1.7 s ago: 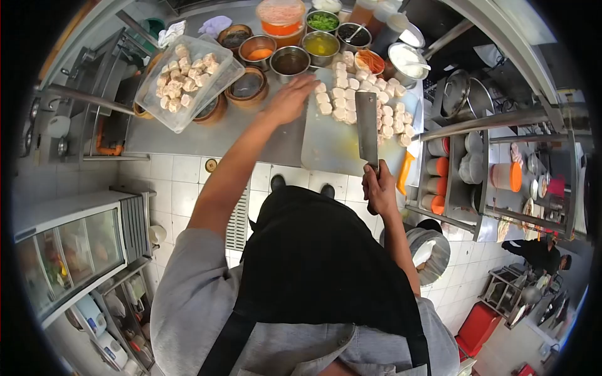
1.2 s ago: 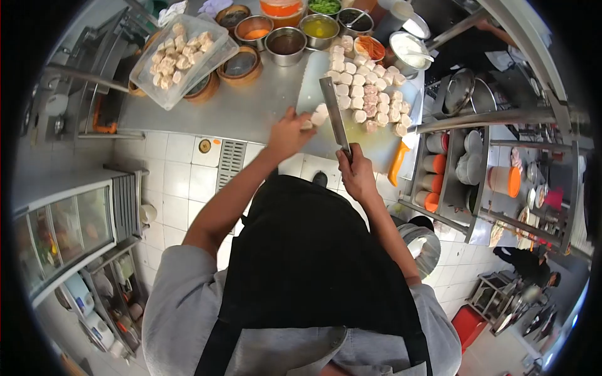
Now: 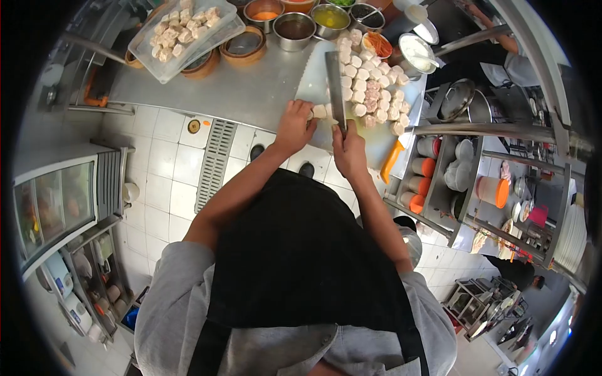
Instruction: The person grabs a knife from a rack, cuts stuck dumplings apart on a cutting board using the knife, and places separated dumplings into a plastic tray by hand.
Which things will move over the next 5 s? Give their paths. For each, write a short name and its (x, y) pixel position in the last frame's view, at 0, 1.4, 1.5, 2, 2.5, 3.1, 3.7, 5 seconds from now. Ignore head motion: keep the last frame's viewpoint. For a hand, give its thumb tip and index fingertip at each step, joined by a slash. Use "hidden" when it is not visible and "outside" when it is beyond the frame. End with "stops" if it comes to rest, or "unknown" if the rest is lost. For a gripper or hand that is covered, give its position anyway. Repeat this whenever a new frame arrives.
steel cleaver: (336, 96) (375, 112) (373, 111) (382, 122) (370, 85) (324, 92) (329, 103) (330, 90)
cluster of pale dumplings: (321, 111) (180, 19) (172, 17) hidden hidden hidden hidden hidden
cluster of pale dumplings: (346, 89) (346, 89) (346, 89) (346, 87) (332, 106) (320, 111) stops
left hand: (314, 118)/(313, 105) (198, 14)/(186, 7) (192, 8)/(178, 0) (333, 100)/(346, 79) (330, 116)/(325, 92) (322, 126)/(312, 102) (322, 125)/(313, 101) (313, 122)/(307, 110)
right hand: (335, 125)/(341, 125) (365, 136)/(364, 143) (363, 136)/(362, 143) (369, 149)/(368, 154) (357, 134)/(363, 122) (328, 118)/(339, 120) (331, 129)/(339, 131) (327, 132)/(336, 129)

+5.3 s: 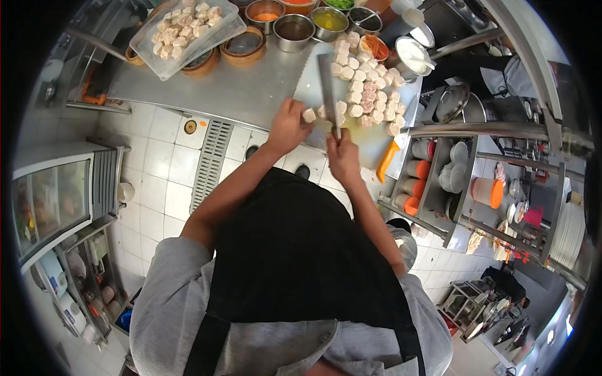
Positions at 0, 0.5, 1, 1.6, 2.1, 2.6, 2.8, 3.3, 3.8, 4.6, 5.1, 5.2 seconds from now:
steel cleaver: (329, 96) (365, 101) (348, 87) (343, 90) (342, 93) (372, 109) (365, 111) (359, 103) (340, 97) (316, 88) (373, 126) (373, 129)
cluster of pale dumplings: (314, 114) (339, 112) (332, 110) (328, 108) (325, 108) (330, 79) (329, 73) (318, 71) (265, 50) (155, 20) hidden hidden
left hand: (313, 122)/(307, 103) (337, 125)/(334, 104) (325, 118)/(324, 101) (323, 115)/(323, 99) (321, 115)/(323, 100) (326, 92)/(329, 75) (325, 84)/(329, 70) (318, 84)/(320, 68) (258, 47)/(277, 45) (158, 23)/(155, 16) (332, 76)/(343, 59) (335, 78)/(344, 63)
right hand: (330, 134)/(336, 133) (361, 136)/(364, 139) (348, 125)/(355, 124) (341, 125)/(348, 125) (341, 125)/(346, 126) (365, 139)/(365, 148) (360, 143)/(361, 150) (351, 132)/(353, 142) (331, 128)/(332, 138) (311, 125)/(314, 135) (359, 158)/(357, 165) (359, 162)/(358, 170)

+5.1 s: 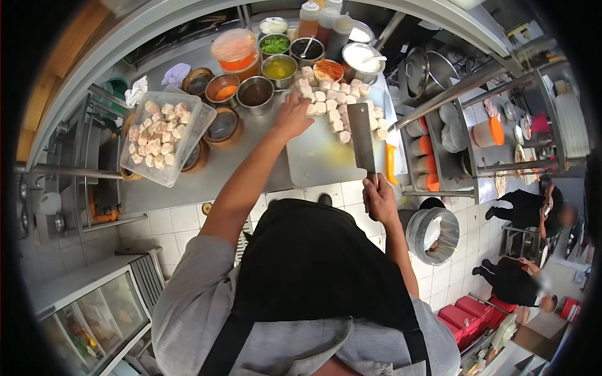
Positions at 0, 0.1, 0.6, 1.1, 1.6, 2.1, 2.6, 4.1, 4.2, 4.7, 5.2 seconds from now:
steel cleaver: (362, 145) (364, 147) (321, 135) (316, 138) (350, 131) (350, 141) (356, 149) (312, 134) (311, 127) (306, 144) (355, 130)
cluster of pale dumplings: (315, 109) (318, 108) (314, 147) (312, 148) (272, 119) hidden hidden hidden hidden hidden hidden
cluster of pale dumplings: (305, 89) (305, 89) (305, 89) (305, 89) (305, 89) (305, 89) (299, 109) (306, 147) (304, 148) (300, 151) (318, 134)
left hand: (308, 117)/(308, 98) (310, 117)/(311, 101) (316, 154)/(304, 142) (314, 156)/(304, 143) (279, 123)/(267, 110) (287, 99)/(283, 80) (295, 120)/(291, 107) (303, 156)/(296, 141) (303, 158)/(294, 143) (303, 158)/(292, 142) (318, 140)/(316, 122)
right hand: (365, 178)/(367, 184) (367, 181)/(369, 187) (337, 164)/(342, 158) (331, 162)/(337, 160) (356, 164)/(359, 170) (357, 174)/(359, 179) (364, 182)/(367, 185) (325, 160)/(333, 160) (324, 160)/(332, 160) (322, 170)/(328, 166) (358, 163)/(363, 169)

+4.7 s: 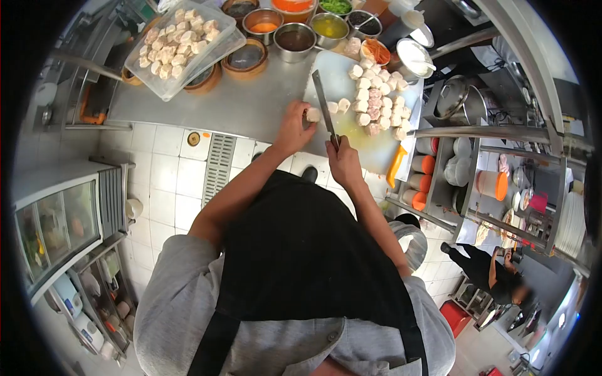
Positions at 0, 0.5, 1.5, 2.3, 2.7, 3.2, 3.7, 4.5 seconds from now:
steel cleaver: (325, 109) (380, 118) (388, 137) (376, 153) (356, 121) (365, 83) (372, 100) (372, 116)
cluster of pale dumplings: (315, 114) (340, 105) hidden hidden hidden hidden hidden hidden
cluster of pale dumplings: (353, 47) (353, 47) (353, 47) (352, 51) (338, 102) stops
left hand: (315, 122)/(311, 102) (337, 111)/(342, 93) (354, 76)/(358, 61) (353, 56)/(352, 42) (330, 114)/(334, 98) (332, 110)/(328, 96) (341, 113)/(342, 91) (332, 106)/(345, 92)
right hand: (329, 141)/(337, 140) (370, 150)/(371, 158) (377, 169)/(376, 176) (370, 187)/(370, 194) (356, 157)/(359, 161) (357, 125)/(364, 124) (363, 137)/(365, 142) (366, 147)/(367, 155)

